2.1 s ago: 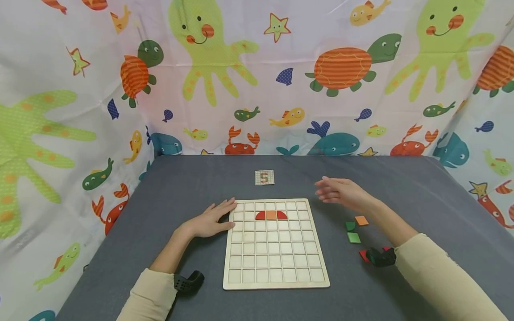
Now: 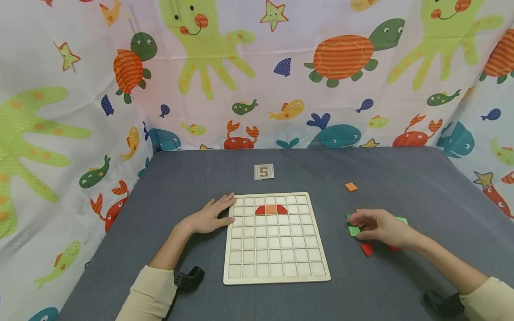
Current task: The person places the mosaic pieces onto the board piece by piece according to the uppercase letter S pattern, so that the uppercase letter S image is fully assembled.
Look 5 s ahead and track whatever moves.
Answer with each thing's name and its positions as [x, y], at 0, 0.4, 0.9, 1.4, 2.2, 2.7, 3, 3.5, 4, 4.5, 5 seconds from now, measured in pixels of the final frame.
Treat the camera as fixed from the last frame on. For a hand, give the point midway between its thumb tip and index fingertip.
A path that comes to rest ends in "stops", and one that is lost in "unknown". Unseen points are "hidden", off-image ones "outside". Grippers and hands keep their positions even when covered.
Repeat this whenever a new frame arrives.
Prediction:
light green square tile: [354, 231] [354, 230] [353, 228] [337, 221] [307, 217] [291, 215] [281, 215] [268, 217] [263, 219] stops
right hand: [352, 228] [351, 230] [350, 227] [338, 219] [309, 214] [294, 212] [284, 212] [270, 214] [264, 216] stops

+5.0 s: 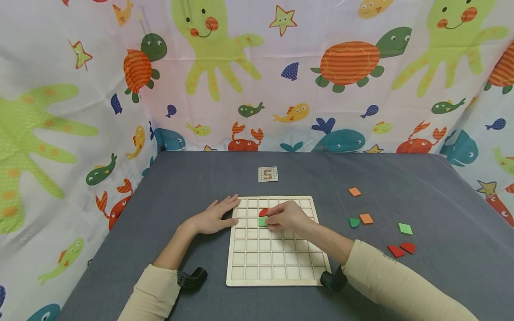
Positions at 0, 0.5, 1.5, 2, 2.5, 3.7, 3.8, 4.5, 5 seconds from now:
right hand: [267, 218] [267, 217] [311, 189] [331, 191] [343, 197] [356, 228] [357, 228] [366, 244] [367, 249]

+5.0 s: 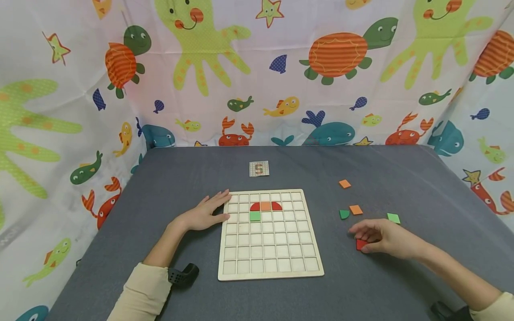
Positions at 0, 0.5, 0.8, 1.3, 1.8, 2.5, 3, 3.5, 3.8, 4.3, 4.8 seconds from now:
red quarter-circle tile: [361, 244] [362, 246] [362, 244] [356, 225] [342, 223] [316, 226] [301, 223] [283, 223] [275, 224] [265, 226] [258, 227]
right hand: [356, 240] [354, 241] [355, 239] [354, 224] [340, 219] [314, 221] [300, 221] [283, 221] [275, 222] [264, 223] [259, 224]

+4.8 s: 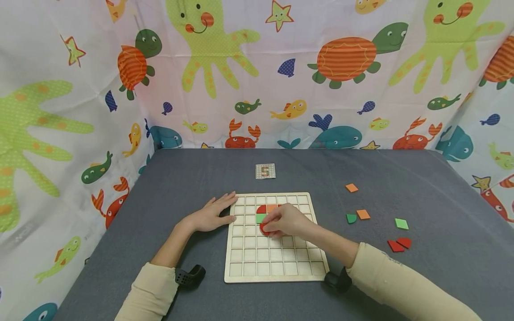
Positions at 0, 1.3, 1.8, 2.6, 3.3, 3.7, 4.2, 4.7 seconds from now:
right hand: [266, 226] [264, 227] [274, 217] [315, 193] [344, 187] [352, 189] [360, 197] [361, 211]

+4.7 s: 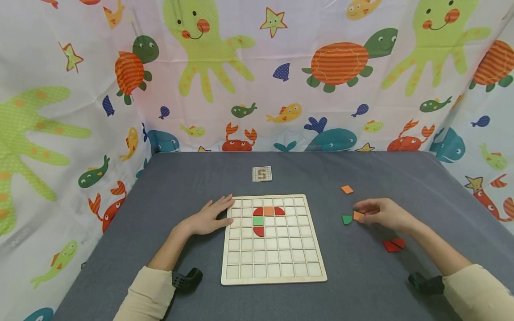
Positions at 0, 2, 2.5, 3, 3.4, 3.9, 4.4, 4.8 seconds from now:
orange square tile: [359, 217] [357, 207] [347, 208] [336, 208] [325, 211] [308, 216] [297, 221] [287, 225]
right hand: [356, 212] [354, 206] [346, 206] [335, 205] [324, 208] [309, 214] [297, 219] [288, 223]

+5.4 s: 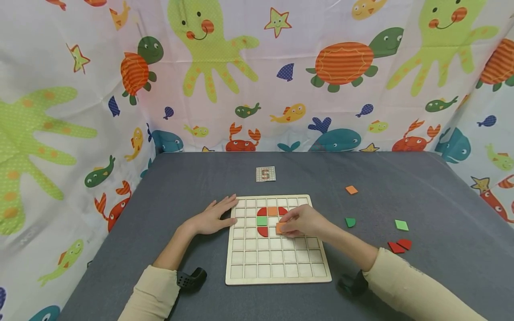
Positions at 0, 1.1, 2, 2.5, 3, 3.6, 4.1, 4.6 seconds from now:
right hand: [282, 227] [277, 227] [279, 221] [298, 208] [318, 203] [332, 203] [346, 204] [350, 210]

